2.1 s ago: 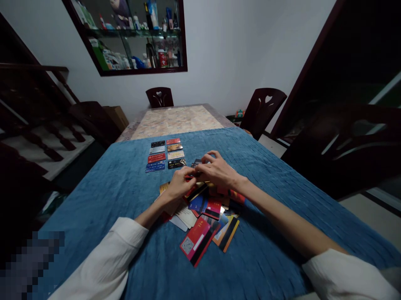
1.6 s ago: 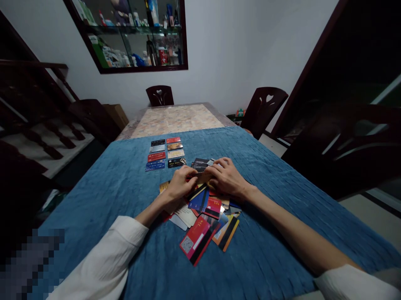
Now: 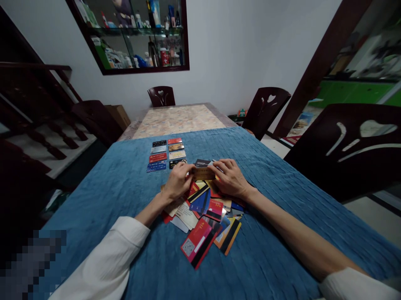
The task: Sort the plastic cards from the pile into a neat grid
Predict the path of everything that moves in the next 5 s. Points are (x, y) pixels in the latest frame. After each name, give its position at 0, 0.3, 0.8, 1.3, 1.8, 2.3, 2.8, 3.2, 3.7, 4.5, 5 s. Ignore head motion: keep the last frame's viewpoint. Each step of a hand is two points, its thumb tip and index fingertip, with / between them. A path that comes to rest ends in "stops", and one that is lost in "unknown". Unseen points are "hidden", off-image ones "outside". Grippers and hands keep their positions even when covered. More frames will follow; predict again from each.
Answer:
stack of gold cards: (204, 173) (204, 171) (201, 168) (193, 161) (182, 150) (175, 144) stops
left hand: (191, 175)/(197, 170) (193, 178)/(198, 166) (191, 175)/(196, 162) (185, 169)/(189, 156) (175, 157)/(178, 147) (170, 150)/(171, 145) (170, 152)/(171, 149) (169, 153)/(172, 150) (169, 154)/(171, 151) (175, 163)/(179, 161) (183, 182)/(185, 183)
right hand: (214, 177)/(206, 168) (213, 177)/(207, 167) (212, 173)/(205, 163) (203, 167)/(197, 155) (191, 156)/(187, 147) (184, 148)/(180, 145) (183, 149)/(181, 148) (183, 150)/(181, 147) (184, 149)/(180, 148) (194, 152)/(189, 153) (194, 171)/(191, 172)

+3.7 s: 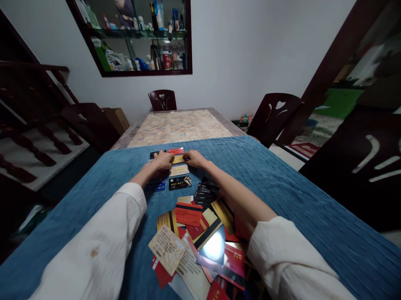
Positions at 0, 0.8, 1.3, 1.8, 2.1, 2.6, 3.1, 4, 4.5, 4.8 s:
stack of red cards: (189, 214) (189, 214) (189, 214) (199, 216) (199, 216) (198, 217) (199, 212) (202, 202) stops
left hand: (169, 168)/(172, 164) (176, 182)/(181, 179) (187, 213)/(189, 213) (197, 224)/(199, 216) (195, 228)/(202, 221) (190, 230)/(196, 222) unknown
right hand: (187, 162)/(183, 160) (199, 168)/(193, 169) (202, 197)/(197, 198) (203, 229)/(200, 214) (203, 231)/(200, 214) (208, 231)/(204, 223) (209, 224)/(202, 217) (215, 204)/(211, 206) (209, 203)/(202, 198) (208, 210)/(202, 206)

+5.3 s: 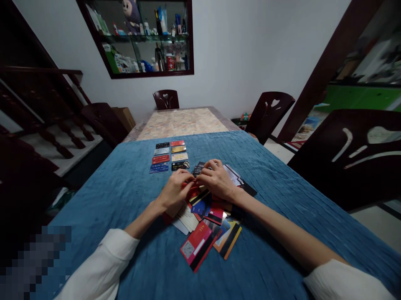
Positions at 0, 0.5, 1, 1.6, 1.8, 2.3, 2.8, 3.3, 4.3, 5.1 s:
stack of red cards: (195, 182) (192, 179) (192, 177) (193, 175) (193, 175) (194, 173) (195, 173) (195, 173) (195, 170) (177, 142)
left hand: (192, 182)/(196, 182) (184, 177)/(187, 177) (182, 175)/(186, 176) (182, 174)/(186, 172) (181, 175)/(186, 174) (184, 178)/(188, 171) (184, 180)/(190, 167) (185, 180)/(190, 167) (185, 175)/(190, 165) (171, 150)/(174, 144)
right hand: (196, 181)/(196, 181) (198, 183)/(193, 174) (202, 178)/(195, 172) (203, 175)/(196, 170) (203, 175)/(196, 170) (205, 175)/(198, 168) (203, 176)/(198, 168) (204, 176)/(198, 168) (205, 175)/(198, 165) (187, 148)/(183, 141)

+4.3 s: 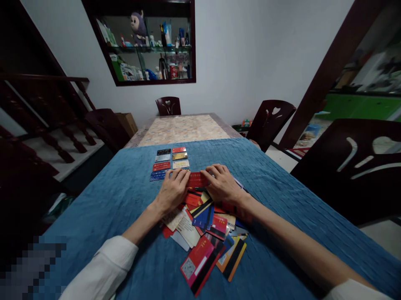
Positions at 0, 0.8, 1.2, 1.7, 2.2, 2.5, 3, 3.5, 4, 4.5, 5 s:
stack of red cards: (197, 180) (179, 149) (177, 146) (178, 148) stops
left hand: (186, 184)/(192, 173) (173, 157)/(175, 151) (172, 152)/(174, 149) (172, 153)/(175, 152) (172, 155)/(174, 155) (171, 154)/(174, 155) (176, 156)/(181, 155) (167, 169)/(175, 166) (193, 178)/(199, 176) (200, 179)/(204, 178) (198, 179)/(197, 183)
right hand: (207, 183)/(200, 173) (189, 155)/(185, 148) (186, 150)/(182, 145) (186, 152)/(183, 149) (186, 153)/(184, 151) (186, 152)/(184, 151) (193, 152)/(189, 152) (202, 161)/(199, 163) (208, 174)/(207, 174) (207, 180)/(204, 177) (204, 181)/(201, 177)

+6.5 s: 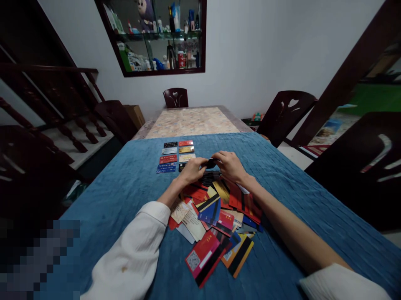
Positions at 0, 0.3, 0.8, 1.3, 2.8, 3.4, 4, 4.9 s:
stack of black cards: (209, 163) (210, 161) (211, 164) (211, 164) (210, 161) (210, 161) (209, 159) (182, 143)
left hand: (205, 167)/(210, 165) (208, 163)/(212, 162) (203, 164)/(209, 164) (202, 165)/(208, 163) (201, 162)/(207, 158) (200, 162)/(206, 158) (200, 164)/(205, 153) (174, 150)/(179, 141)
right hand: (215, 160)/(211, 160) (215, 162)/(211, 163) (217, 166)/(213, 164) (219, 162)/(214, 162) (217, 163)/(213, 155) (216, 165)/(212, 155) (216, 164)/(213, 153) (190, 148)/(185, 139)

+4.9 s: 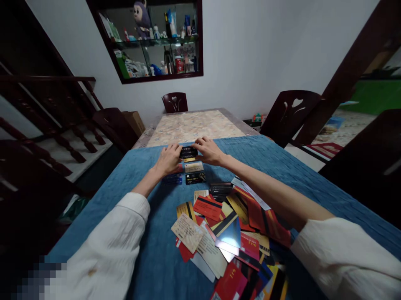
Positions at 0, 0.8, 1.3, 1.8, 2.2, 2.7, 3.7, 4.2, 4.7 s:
stack of black cards: (189, 152) (173, 151) stops
left hand: (179, 160)/(184, 149) (167, 157)/(171, 152) (167, 157)/(172, 153) (168, 158)/(172, 155) (168, 158)/(172, 155) (169, 157)/(171, 156) (188, 183)/(192, 186) (196, 206)/(203, 203) (202, 212)/(206, 207)
right hand: (196, 157)/(190, 147) (181, 154)/(177, 150) (181, 155)/(177, 152) (181, 155)/(177, 153) (181, 155)/(177, 152) (187, 152)/(184, 151) (205, 179)/(204, 178) (207, 223)/(207, 205) (214, 220)/(212, 206)

